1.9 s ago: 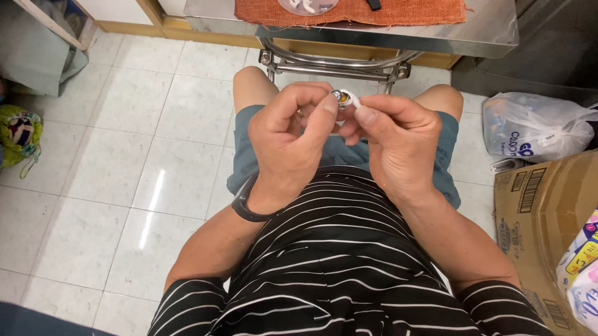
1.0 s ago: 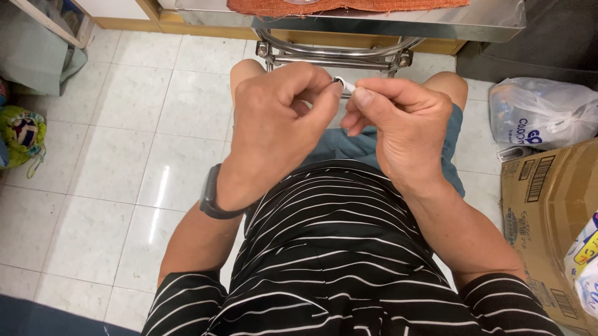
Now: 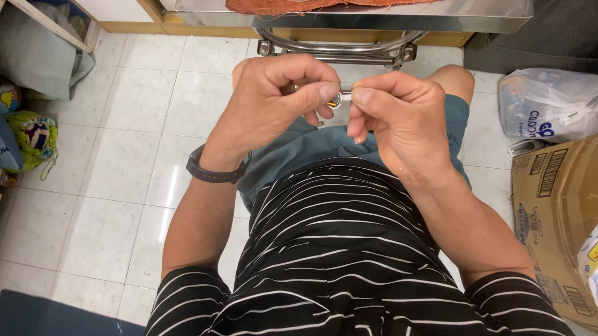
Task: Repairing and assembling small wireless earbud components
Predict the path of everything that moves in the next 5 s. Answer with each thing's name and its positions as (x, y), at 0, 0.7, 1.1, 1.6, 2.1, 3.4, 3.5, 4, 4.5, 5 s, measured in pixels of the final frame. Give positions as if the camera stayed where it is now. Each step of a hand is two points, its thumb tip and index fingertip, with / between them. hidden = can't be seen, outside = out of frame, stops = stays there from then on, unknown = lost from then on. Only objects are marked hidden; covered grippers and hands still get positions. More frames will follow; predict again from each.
opened white earbud with exposed internals: (337, 98) (341, 89) (358, 87) (360, 88) (362, 91) (363, 90) (358, 89) (363, 104) (355, 108) (342, 108)
left hand: (338, 86)/(336, 95) (347, 94)/(343, 86) (346, 91)/(355, 73) (349, 103)/(352, 69) (346, 99)/(357, 92) (353, 99)/(358, 85) (350, 96)/(353, 85) (348, 113)/(354, 102) (350, 118)/(354, 96) (340, 112)/(351, 101)
right hand: (357, 93)/(355, 90) (357, 87)/(354, 86) (357, 91)/(356, 86) (370, 88)/(364, 85) (372, 85)/(360, 89) (373, 80)/(359, 97) (372, 84)/(359, 88) (363, 110)/(367, 103) (355, 115)/(356, 107) (350, 104)/(345, 113)

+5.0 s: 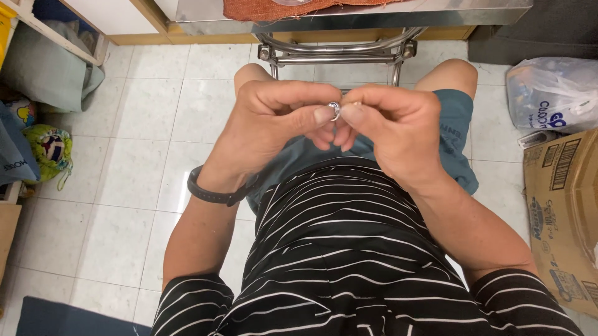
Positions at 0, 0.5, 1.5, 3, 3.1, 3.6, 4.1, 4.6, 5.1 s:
opened white earbud with exposed internals: (335, 110) (344, 102) (356, 106) (349, 110) stops
left hand: (331, 114)/(341, 102) (335, 107)/(344, 91) (349, 117)/(358, 96) (343, 120)/(349, 94) (342, 121)/(353, 93) (335, 113)/(352, 92) (336, 114)/(347, 92) (342, 117)/(350, 94) (340, 119)/(348, 95)
right hand: (343, 105)/(339, 114) (346, 104)/(347, 97) (363, 112)/(363, 99) (356, 109)/(362, 108) (359, 109)/(364, 110) (357, 107)/(363, 106) (373, 104)/(362, 110) (352, 109)/(362, 98) (353, 110)/(362, 103)

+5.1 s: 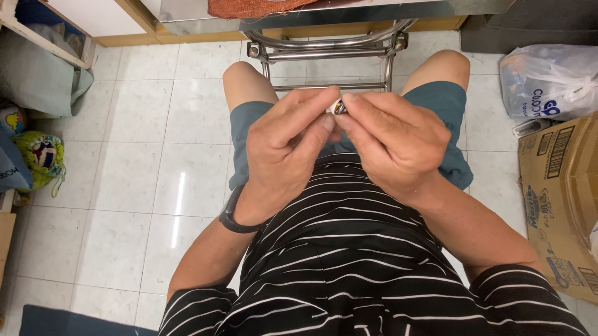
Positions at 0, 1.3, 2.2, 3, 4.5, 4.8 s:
left hand: (329, 118)/(335, 92) (329, 117)/(335, 97) (324, 122)/(332, 109) (327, 123)/(331, 102) (334, 122)/(342, 98) (327, 116)/(332, 84)
right hand: (341, 108)/(350, 100) (340, 107)/(346, 94) (335, 126)/(345, 126) (344, 110)/(349, 108) (334, 113)/(339, 106) (338, 109)/(336, 93)

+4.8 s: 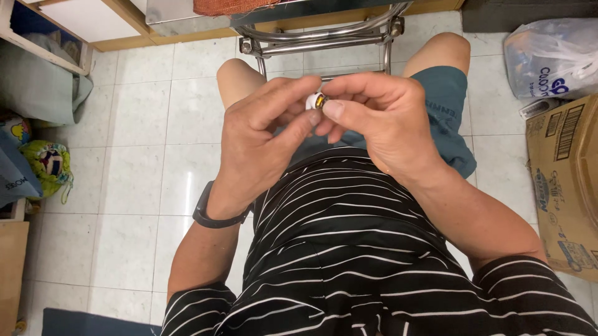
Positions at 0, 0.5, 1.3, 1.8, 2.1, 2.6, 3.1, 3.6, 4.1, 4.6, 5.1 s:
opened white earbud with exposed internals: (316, 101) (315, 99) (318, 95) (316, 87) (319, 88) (323, 87) (324, 85) (323, 93) stops
left hand: (316, 114)/(318, 81) (308, 105)/(319, 84) (315, 107)/(314, 79) (310, 96)/(311, 72) (311, 96)/(319, 79) (312, 95)/(314, 81) (317, 99)/(313, 78) (310, 92)/(319, 77) (311, 86)/(320, 80) stops
right hand: (326, 107)/(323, 90) (321, 103)/(325, 98) (320, 96)/(327, 86) (326, 93)/(324, 83) (328, 93)/(326, 92) (336, 92)/(332, 97) (344, 82)/(337, 92) (334, 86)/(334, 78) (333, 90)/(331, 101) (327, 93)/(332, 89) (328, 94)/(322, 79)

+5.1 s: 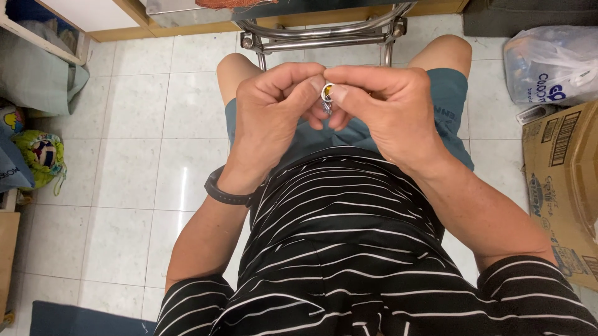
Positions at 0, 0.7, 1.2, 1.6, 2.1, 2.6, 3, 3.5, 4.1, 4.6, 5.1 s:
opened white earbud with exposed internals: (328, 93) (333, 97) (347, 95) (337, 78) (335, 25) outside outside outside outside outside outside
left hand: (317, 81)/(329, 80) (326, 80)/(316, 85) (335, 115)/(342, 84) (338, 98)/(335, 70) (338, 30)/(332, 3) outside outside outside outside outside outside
right hand: (333, 90)/(327, 75) (328, 105)/(330, 82) (341, 93)/(351, 84) (337, 90)/(336, 68) (341, 21)/(331, 15) outside outside outside outside outside outside

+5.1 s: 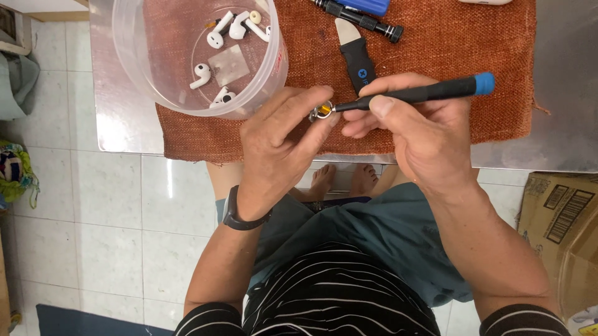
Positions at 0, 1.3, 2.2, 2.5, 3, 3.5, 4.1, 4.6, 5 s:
black screwdriver with blue cap: (416, 94) (372, 79) (385, 89) (382, 85) (385, 75) (380, 81) (384, 77) (392, 84) (387, 90)
left hand: (336, 112)/(328, 90) (317, 117)/(304, 85) (308, 118)/(308, 95) (320, 119)/(309, 89) (325, 123)/(326, 107) (320, 131)/(321, 113) (327, 132)/(318, 117) (323, 127)/(316, 110) (317, 128)/(318, 110)
right hand: (374, 101)/(362, 90) (324, 120)/(329, 119) (336, 112)/(329, 117) (334, 108)/(327, 113) (334, 103)/(330, 109) (332, 104)/(325, 105) (327, 110)/(323, 112) (330, 111)/(322, 102) (331, 115)/(320, 104)

